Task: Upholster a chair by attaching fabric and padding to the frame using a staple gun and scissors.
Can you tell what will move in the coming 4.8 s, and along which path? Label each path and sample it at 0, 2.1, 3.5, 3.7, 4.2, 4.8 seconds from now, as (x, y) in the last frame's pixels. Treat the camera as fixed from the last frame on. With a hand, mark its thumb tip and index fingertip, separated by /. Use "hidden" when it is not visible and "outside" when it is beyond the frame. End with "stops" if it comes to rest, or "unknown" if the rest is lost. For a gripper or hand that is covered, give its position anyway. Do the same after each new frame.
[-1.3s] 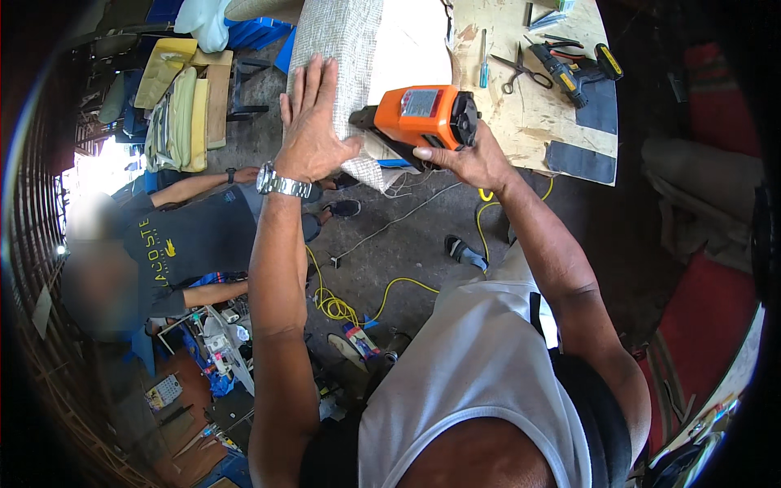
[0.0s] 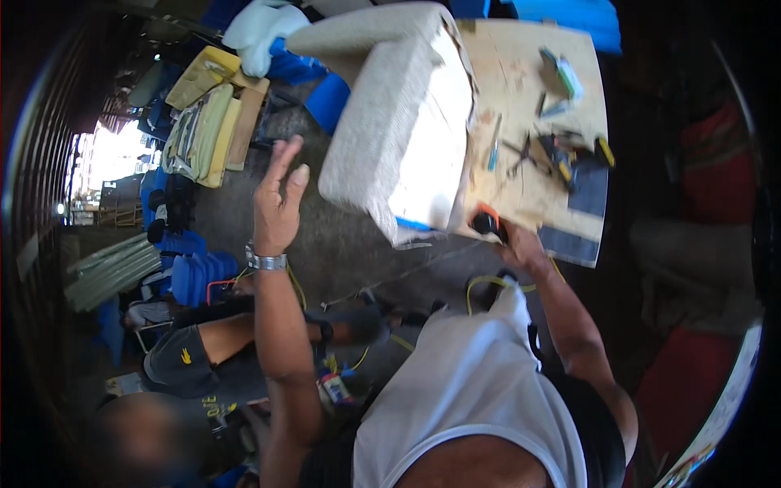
orange staple gun: (488, 223) (531, 218) stops
beige upholstered chair seat with backrest: (393, 110) (386, 57) (416, 91) (415, 102) (391, 102) (327, 109)
left hand: (311, 174)/(306, 146) (399, 78)/(415, 68) (327, 157)/(330, 161) (325, 160)/(334, 166) (300, 160)/(311, 168) (251, 130)/(255, 139)
right hand: (496, 244)/(499, 217) (502, 125)/(513, 124) (536, 203)/(532, 206) (512, 170)/(511, 173) (489, 116)/(489, 120) (443, 80)/(435, 78)

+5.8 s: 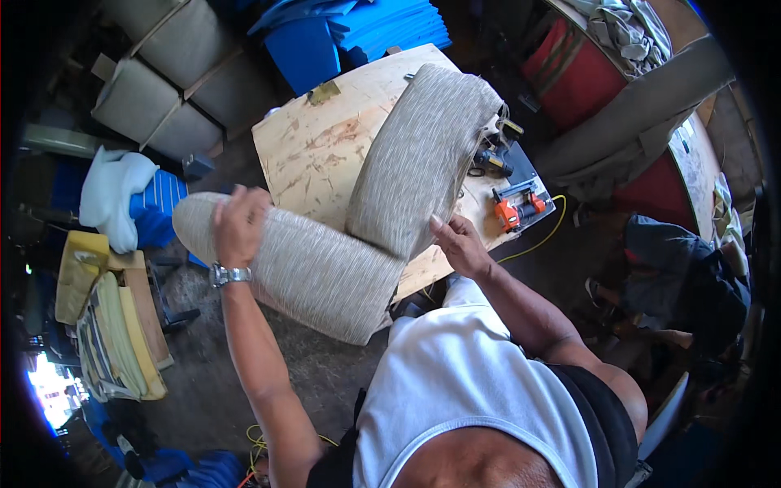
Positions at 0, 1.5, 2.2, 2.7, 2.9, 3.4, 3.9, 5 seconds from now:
beige upholstered chair seat with backrest: (366, 226) (379, 222) (377, 219) (392, 229) (390, 227) (367, 214) (380, 221) (395, 234)
left hand: (249, 202)/(245, 198) (323, 116)/(315, 72) (363, 230)/(382, 170) (412, 114)/(412, 78) (407, 110)/(407, 75) (366, 250)/(399, 211) (409, 112)/(410, 88) (382, 152)/(398, 118)
right hand: (431, 218)/(419, 228) (435, 121)/(426, 139) (419, 93)/(413, 103) (426, 103)/(418, 121) (423, 107)/(419, 125) (418, 113)/(409, 130) (424, 117)/(413, 133) (422, 110)/(417, 119)

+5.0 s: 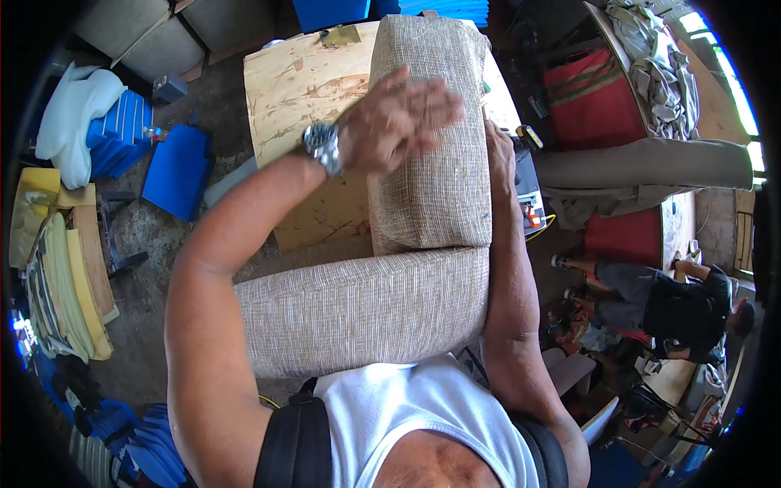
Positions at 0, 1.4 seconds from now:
beige upholstered chair seat with backrest: (409, 238) (391, 220)
left hand: (433, 153)/(461, 118) (348, 115)/(308, 126)
right hand: (481, 113)/(465, 116) (434, 105)/(411, 131)

